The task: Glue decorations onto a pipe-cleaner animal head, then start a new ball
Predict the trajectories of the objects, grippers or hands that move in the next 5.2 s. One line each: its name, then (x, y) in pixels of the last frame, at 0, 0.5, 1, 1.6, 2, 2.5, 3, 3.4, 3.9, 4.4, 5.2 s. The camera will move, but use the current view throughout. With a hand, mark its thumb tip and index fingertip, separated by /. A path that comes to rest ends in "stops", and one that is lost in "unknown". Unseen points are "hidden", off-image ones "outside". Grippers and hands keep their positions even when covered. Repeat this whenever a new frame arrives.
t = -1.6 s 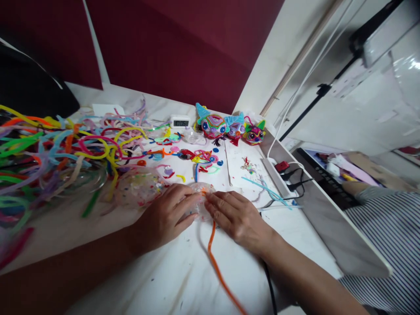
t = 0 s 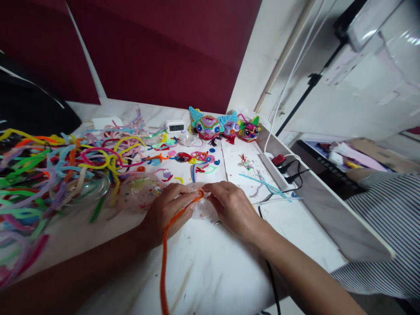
orange pipe cleaner: (165, 236) (163, 233) (160, 229) (158, 228) (152, 222) (151, 195) (161, 157) (162, 157) (196, 190) (199, 193) (200, 193)
left hand: (190, 202)/(202, 194) (189, 200)/(200, 194) (190, 197)/(199, 194) (191, 198)/(198, 194) (191, 195)/(195, 193) (194, 192)/(188, 185) (200, 189)/(186, 177) (194, 189)/(181, 176) (192, 193)/(197, 196) (186, 199)/(200, 191) (190, 201)/(201, 193)
right hand: (211, 195)/(202, 192) (201, 192)/(200, 195) (203, 192)/(200, 195) (201, 190)/(202, 193) (203, 190)/(201, 193) (201, 190)/(200, 192) (202, 189)/(200, 192) (199, 189)/(200, 192) (198, 191)/(201, 192) (203, 198)/(201, 196) (254, 223)/(252, 222)

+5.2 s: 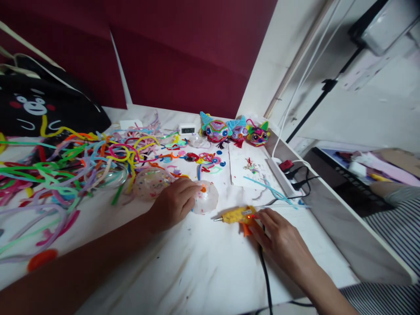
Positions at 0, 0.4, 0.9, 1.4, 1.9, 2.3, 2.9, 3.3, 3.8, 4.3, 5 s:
yellow hot glue gun: (244, 216) (245, 217) (245, 214) (253, 189) (242, 183) (234, 174) (229, 173) stops
orange pipe cleaner: (203, 189) (203, 188) (202, 189) (202, 188) (202, 189) (201, 189) (192, 181) stops
right hand: (252, 224)/(252, 223) (253, 233)/(254, 230) (253, 229)/(253, 227) (258, 207)/(254, 202) (245, 196)/(251, 195) (237, 187)/(236, 181) (234, 186)/(231, 179) stops

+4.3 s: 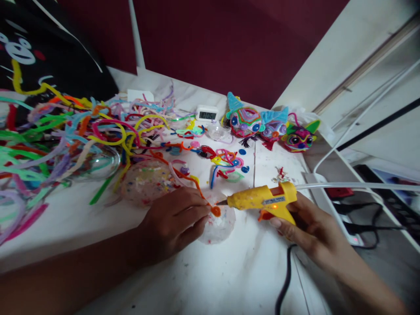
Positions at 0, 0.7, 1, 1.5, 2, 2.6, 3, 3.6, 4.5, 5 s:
right hand: (271, 218)/(268, 203) (269, 218)/(265, 203) (267, 216)/(265, 204) (266, 217)/(264, 206) (268, 218)/(263, 206) (273, 217)/(269, 205) (274, 218)/(271, 206) (268, 217)/(265, 202) (280, 225)/(276, 209) (270, 218)/(267, 204)

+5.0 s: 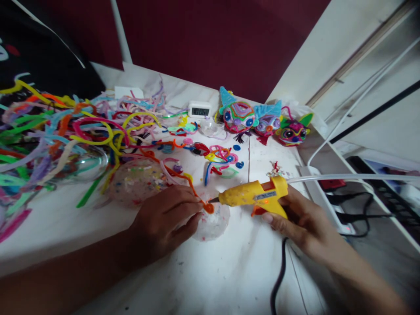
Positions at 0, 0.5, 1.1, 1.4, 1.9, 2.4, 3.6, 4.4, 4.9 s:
yellow hot glue gun: (262, 195) (261, 195) (268, 200) (269, 201) (270, 203) (269, 200) (262, 195) (275, 226) (254, 263)
orange pipe cleaner: (195, 192) (195, 192) (195, 192) (195, 192) (195, 192) (195, 192) (195, 192) (196, 193) (203, 205)
right hand: (263, 213)/(260, 198) (264, 213)/(260, 198) (273, 221)/(267, 203) (274, 223)/(266, 203) (274, 226)/(265, 202) (273, 221)/(267, 202) (264, 215)/(261, 201) (288, 249)/(278, 238) (273, 266)/(265, 256)

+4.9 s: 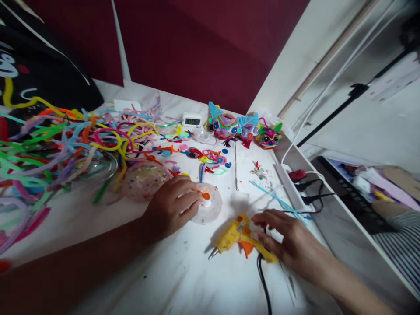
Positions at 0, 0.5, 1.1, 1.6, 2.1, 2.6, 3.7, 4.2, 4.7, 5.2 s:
orange pipe cleaner: (201, 193) (194, 187) (227, 162) (232, 160) (239, 165) (249, 175) (266, 215) (270, 226) (262, 233) (252, 246)
left hand: (198, 199)/(201, 200) (198, 199)/(201, 200) (198, 199)/(200, 200) (198, 203)/(208, 197) (198, 203)/(207, 197) (199, 204)/(206, 198) (197, 196)/(208, 192) (202, 201)/(212, 195) stops
right hand: (254, 231)/(249, 228) (198, 186)/(184, 189) (206, 187)/(201, 190) (205, 189)/(205, 192) (213, 189)/(209, 193) (213, 196)/(210, 200) (216, 207)/(208, 206) (216, 210)/(211, 206) (210, 212)/(206, 211) (204, 217)/(202, 215)

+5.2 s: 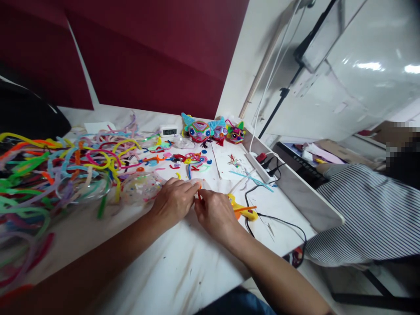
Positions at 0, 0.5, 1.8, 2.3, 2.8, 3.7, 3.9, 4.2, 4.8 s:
yellow hot glue gun: (236, 207) (236, 207) (231, 206) (228, 205) (220, 213) stops
orange pipe cleaner: (238, 210) (234, 232) (154, 236) (152, 235) (152, 236) (198, 186) stops
right hand: (199, 202)/(198, 202) (196, 215)/(193, 210) (244, 217)/(238, 213) (242, 208)/(232, 202) (210, 199)/(201, 189) (209, 194)/(200, 189) (208, 195)/(200, 189) (207, 195)/(200, 193) (206, 198)/(199, 192)

